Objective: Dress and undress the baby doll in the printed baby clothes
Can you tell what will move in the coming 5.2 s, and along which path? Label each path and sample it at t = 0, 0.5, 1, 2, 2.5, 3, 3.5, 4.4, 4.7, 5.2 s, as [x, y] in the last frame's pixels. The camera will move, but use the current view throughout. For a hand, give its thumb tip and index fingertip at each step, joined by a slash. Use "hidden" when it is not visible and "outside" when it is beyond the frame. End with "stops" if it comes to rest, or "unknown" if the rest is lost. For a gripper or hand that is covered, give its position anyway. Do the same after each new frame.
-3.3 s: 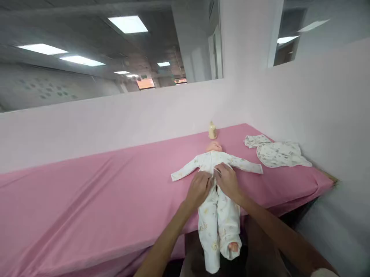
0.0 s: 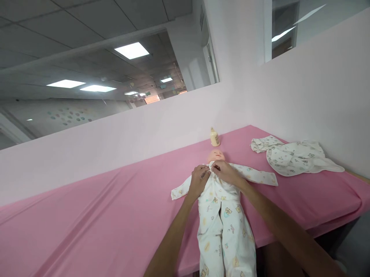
baby top with pastel animal print: [217, 184] [216, 182] [216, 182] [218, 176] [195, 182] [193, 189] [196, 193] [195, 195] [191, 197] [247, 175]
left hand: [209, 172]/[212, 172] [208, 170]/[210, 173] [210, 173]/[210, 172] [199, 170]/[201, 173] [181, 175]/[181, 171] [185, 180]/[185, 183] [180, 191]/[181, 192] [180, 189]/[181, 192] [173, 186]/[175, 189] [233, 172]/[236, 169]
right hand: [213, 168]/[214, 173] [213, 178]/[211, 176] [222, 176]/[221, 179] [231, 168]/[231, 171] [245, 164]/[243, 161] [201, 184]/[193, 178] [202, 178]/[199, 170] [183, 189]/[182, 182] [192, 188]/[189, 177] [268, 171]/[267, 176]

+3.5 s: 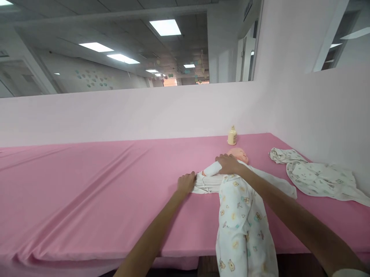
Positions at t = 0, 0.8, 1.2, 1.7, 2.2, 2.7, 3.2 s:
baby top with pastel animal print: [207, 184] [206, 186] [204, 186] [265, 181] [276, 187] [269, 191] [267, 184]
left hand: [193, 177]/[193, 179] [194, 176]/[193, 179] [190, 171]/[190, 174] [254, 174]/[256, 172] [251, 180]/[253, 172] [265, 182]/[267, 179] [263, 169]/[262, 166]
right hand: [219, 171]/[216, 163] [200, 176]/[199, 169] [211, 179]/[209, 167] [287, 183]/[285, 188] unknown

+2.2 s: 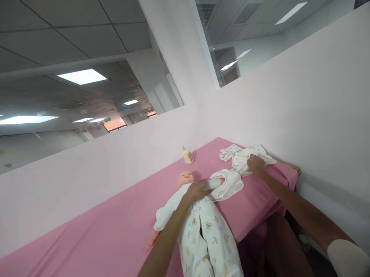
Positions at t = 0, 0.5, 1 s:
baby top with pastel animal print: [228, 185] [224, 192] [222, 186]
left hand: [207, 193]/[209, 183] [220, 186]/[222, 181] [213, 177]/[212, 174]

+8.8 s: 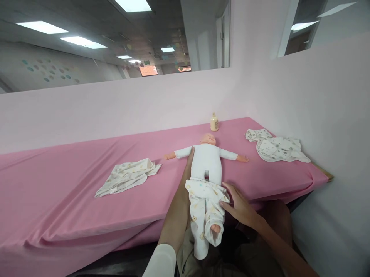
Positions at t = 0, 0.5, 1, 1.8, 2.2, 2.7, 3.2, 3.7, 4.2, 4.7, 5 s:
baby pants with pastel animal print: [206, 208] [204, 216] [206, 220] [219, 229] [215, 226] [217, 241] outside hidden hidden hidden hidden
right hand: [224, 201]/[222, 186] [220, 231]/[219, 215] [216, 227]/[218, 209] [218, 219]/[220, 207] [217, 221]/[219, 208] [222, 225]/[222, 217] outside/[234, 262] [240, 193]/[238, 180] unknown

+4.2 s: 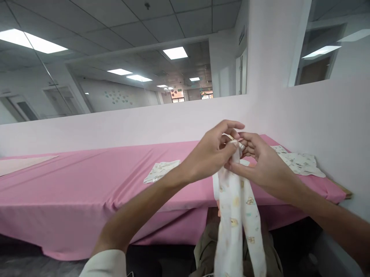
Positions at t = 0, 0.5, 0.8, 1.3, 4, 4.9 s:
baby pants with pastel animal print: [236, 212] [252, 177] [259, 198] [246, 231] [151, 184] [151, 184]
baby top with green print: [301, 163] [301, 163] [301, 163] [301, 163] [295, 147] [237, 151]
left hand: [240, 143]/[247, 129] [243, 208]/[233, 180] [247, 211]/[243, 203] [235, 209]/[234, 211] [189, 169]/[189, 168] [211, 138]/[213, 140]
right hand: [229, 158]/[232, 137] [243, 138]/[242, 128] [248, 133]/[252, 129] [258, 203]/[249, 185] [299, 123]/[293, 124] [262, 125]/[264, 123]

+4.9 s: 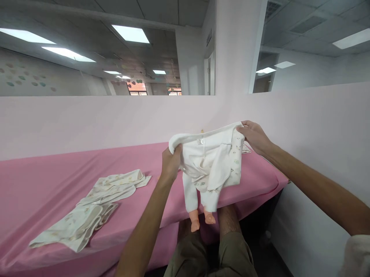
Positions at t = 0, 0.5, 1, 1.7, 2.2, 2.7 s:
baby top with green print: [211, 158] [232, 159] [224, 164] [209, 180] [215, 157] [194, 203]
left hand: [181, 143]/[183, 146] [239, 190]/[232, 174] [222, 167]/[211, 159] [193, 141]/[203, 149] [194, 111]/[208, 122] [207, 206]/[194, 170]
right hand: [234, 129]/[235, 127] [227, 119]/[231, 115] [222, 125]/[224, 121] [217, 146]/[216, 142] [221, 185]/[223, 171] [215, 188]/[217, 197]

